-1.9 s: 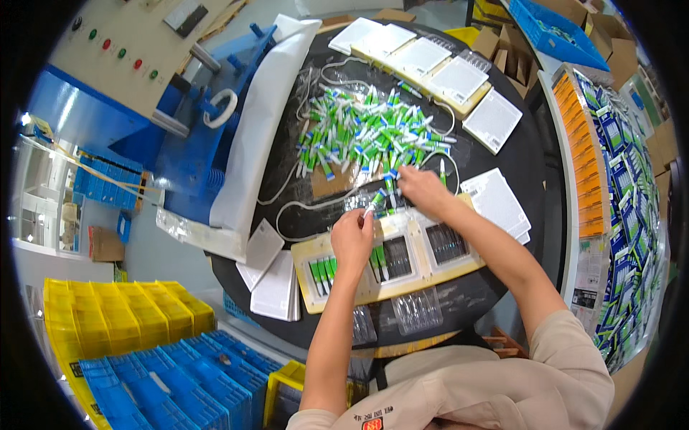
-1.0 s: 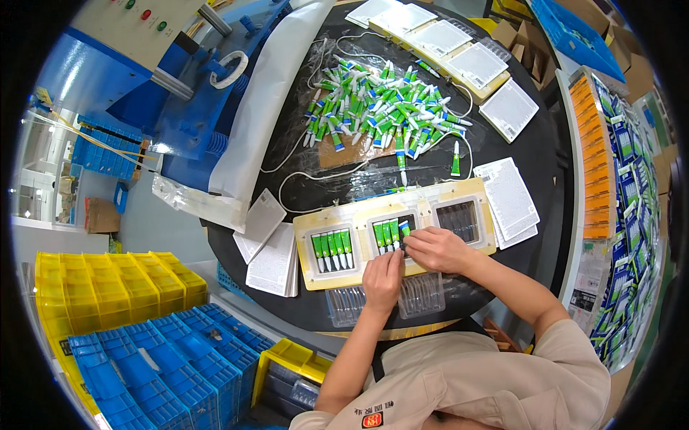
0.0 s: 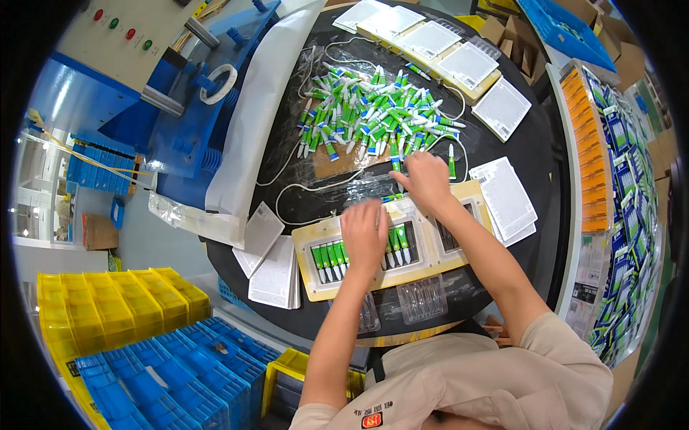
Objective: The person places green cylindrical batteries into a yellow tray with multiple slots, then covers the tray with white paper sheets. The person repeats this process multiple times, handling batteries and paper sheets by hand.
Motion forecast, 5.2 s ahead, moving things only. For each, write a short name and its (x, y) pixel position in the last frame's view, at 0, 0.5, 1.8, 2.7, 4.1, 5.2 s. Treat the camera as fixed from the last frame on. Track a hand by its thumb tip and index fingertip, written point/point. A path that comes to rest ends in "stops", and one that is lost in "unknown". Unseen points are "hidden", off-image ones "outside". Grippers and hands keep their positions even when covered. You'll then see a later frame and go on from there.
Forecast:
green and white tube: (396, 167) (399, 168) (411, 241) stops
green and white tube: hidden (393, 196) (393, 196) (417, 176) (437, 226) (437, 226)
green and white tube: hidden hidden hidden (461, 218) (447, 225) (447, 225)
green and white tube: hidden hidden hidden hidden (413, 157) (456, 222)
green and white tube: (451, 163) (451, 163) (451, 163) hidden (472, 164) (464, 226)
left hand: (384, 214)/(379, 208) (365, 218)/(363, 211) (404, 270)/(395, 242) (411, 184)/(414, 177) (416, 171)/(408, 162) (457, 258)/(452, 232)
right hand: (397, 178)/(410, 173) (401, 180)/(402, 172) (427, 225)/(430, 213) (472, 234)/(469, 221) (469, 178)/(464, 164) (450, 205)/(449, 196)

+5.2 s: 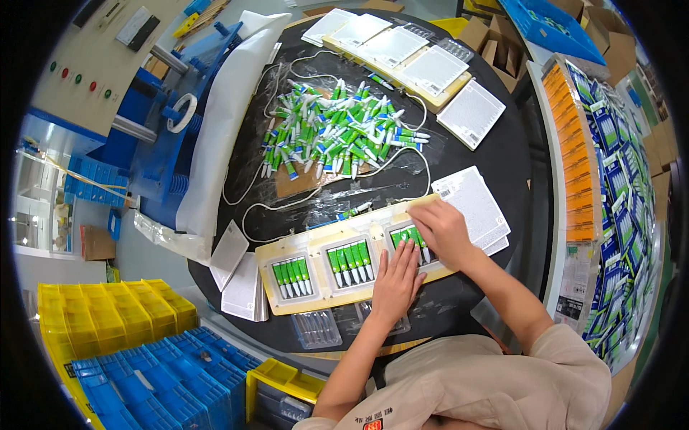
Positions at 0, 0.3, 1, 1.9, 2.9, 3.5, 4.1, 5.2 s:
white paper card: (474, 206) (474, 206) (474, 206) (474, 206) (466, 210) (422, 246) (418, 251) (418, 251)
white paper card: hidden hidden hidden hidden hidden (479, 239) (481, 220) (363, 257)
white paper card: (228, 254) (228, 254) (228, 254) (228, 254) (228, 254) (228, 254) (222, 265) (289, 288)
green and white tube: (354, 212) (346, 211) (435, 235) (427, 232) (427, 226) hidden hidden hidden
left hand: (422, 274)/(415, 248) (418, 278)/(407, 251) (416, 275)/(409, 250) (416, 275)/(410, 250) (279, 295)/(251, 275) (234, 265)/(216, 251) (212, 286)/(210, 278) (296, 329)/(300, 317)
right hand: (409, 221)/(407, 212) (354, 203)/(355, 199) (443, 247)/(443, 238) (429, 253)/(428, 240) (482, 235)/(474, 216) (451, 273)/(441, 258) (481, 257)/(473, 232) (369, 297)/(360, 278)

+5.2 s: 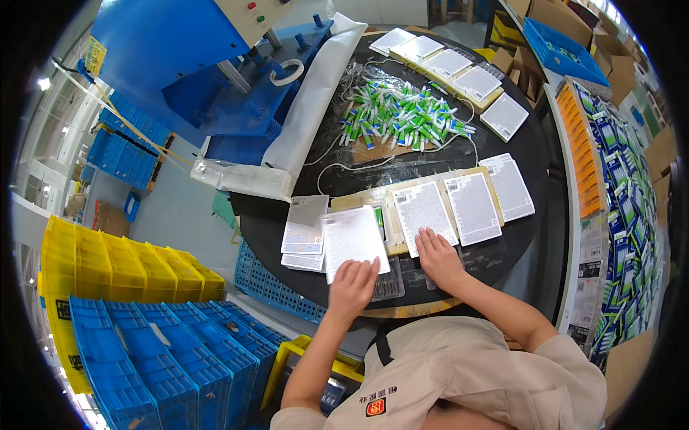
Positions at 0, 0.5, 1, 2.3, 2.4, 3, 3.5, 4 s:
white paper card: (473, 207) (473, 207) (473, 207) (473, 207) (473, 207) (462, 210) (454, 211) (454, 211)
white paper card: (354, 243) (366, 237) (369, 228) (363, 233) (363, 231) (355, 232) stops
left hand: (364, 275)/(373, 258) (375, 268)/(383, 256) (379, 265)/(389, 250) (387, 240)/(375, 211) (386, 239)/(375, 210) (380, 269)/(371, 252) (333, 327)/(343, 323) (352, 326)/(370, 319)
right hand: (427, 255)/(421, 236) (426, 255)/(418, 233) (420, 261)/(417, 233) (405, 232)/(399, 205) (404, 232)/(398, 205) (445, 216)/(446, 188) (534, 191)/(531, 196) (515, 253)/(513, 247)

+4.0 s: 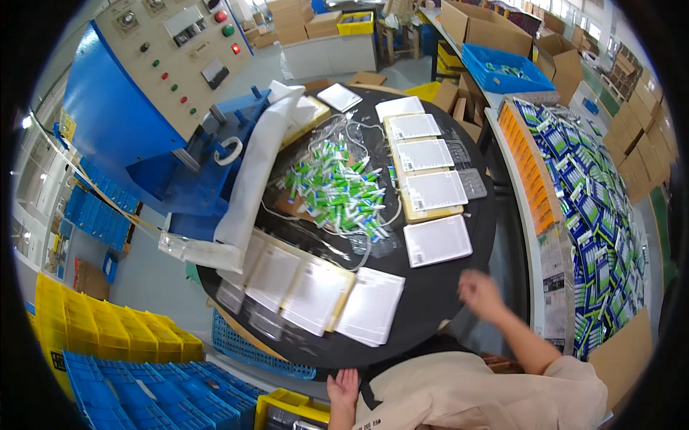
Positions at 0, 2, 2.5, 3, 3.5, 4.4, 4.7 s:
bunch of sealed blister packs: (425, 156) (581, 180) hidden hidden hidden hidden hidden
clear plastic blister: (472, 184) (401, 310) (398, 313) (395, 319) (385, 314) (383, 273) (386, 260)
left hand: (325, 376)/(342, 367) (415, 334)/(404, 307) (389, 346)/(382, 335) (391, 341)/(387, 338) (378, 331)/(373, 320) (366, 293)/(368, 287) (366, 286)/(361, 284)
right hand: (468, 288)/(464, 282) (588, 204)/(583, 201) (402, 340)/(401, 329) (413, 320)/(407, 317) (386, 334)/(383, 329) (377, 301)/(372, 300) (395, 277)/(396, 274)

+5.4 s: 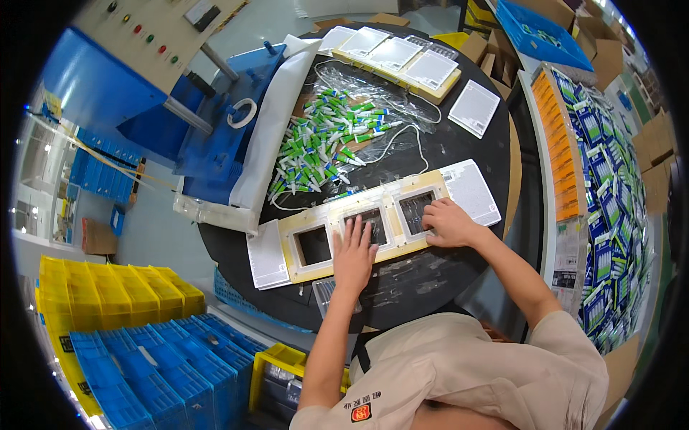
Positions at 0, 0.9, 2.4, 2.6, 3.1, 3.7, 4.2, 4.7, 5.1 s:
clear plastic blister: (328, 295) (341, 294) (314, 245) stops
green and white tube: hidden hidden (294, 181) (286, 195) (301, 243) stops
green and white tube: hidden hidden (344, 159) (336, 178) (307, 241) stops
green and white tube: hidden hidden hidden hidden hidden (286, 176) (308, 238) (308, 236) (311, 242)
green and white tube: hidden hidden hidden hidden hidden (325, 174) (320, 238) stops
green and white tube: hidden hidden hidden hidden hidden hidden (338, 182) (338, 186) (326, 218)
left hand: (377, 245)/(363, 223) (336, 316)/(323, 308) (305, 190)/(297, 193) (289, 207)/(286, 206) (315, 265)/(310, 254) (303, 191)/(306, 187) (317, 258)/(317, 242) (336, 265)/(332, 250) (341, 268)/(333, 249)
right hand: (427, 233)/(430, 226) (352, 317)/(351, 303) (347, 174)/(353, 167) (349, 187)/(350, 182) (327, 264)/(318, 255) (333, 181)/(341, 175) (342, 256)/(331, 244) (348, 189)/(347, 181) (345, 233)/(337, 223)

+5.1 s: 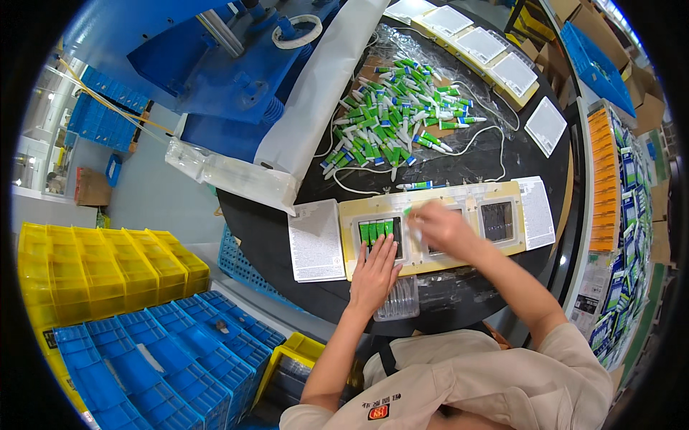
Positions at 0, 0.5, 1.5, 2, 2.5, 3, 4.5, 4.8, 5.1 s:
green and white tube: (409, 213) (396, 228) (396, 236) stops
green and white tube: (416, 186) (416, 186) (416, 186) (416, 186) (412, 187) (415, 174) (442, 221) stops
green and white tube: (431, 144) (431, 144) (431, 144) (431, 144) (450, 148) (465, 232) (450, 220) stops
green and white tube: hidden hidden hidden hidden hidden hidden (469, 226) (456, 238) (453, 223)
left hand: (399, 265)/(393, 243) (400, 266)/(393, 244) (421, 246)/(416, 240) (427, 240)/(419, 240) (408, 193)/(396, 191) (410, 187)/(406, 182) (449, 260)/(449, 236) (448, 262)/(446, 235) unknown
right hand: (420, 230)/(413, 218) (414, 239)/(407, 225) (443, 251)/(439, 237) (443, 239)/(440, 225) (452, 160)/(454, 155) (466, 240)/(469, 229) (463, 227)/(465, 214) (463, 244)/(465, 230) (455, 236)/(457, 225)

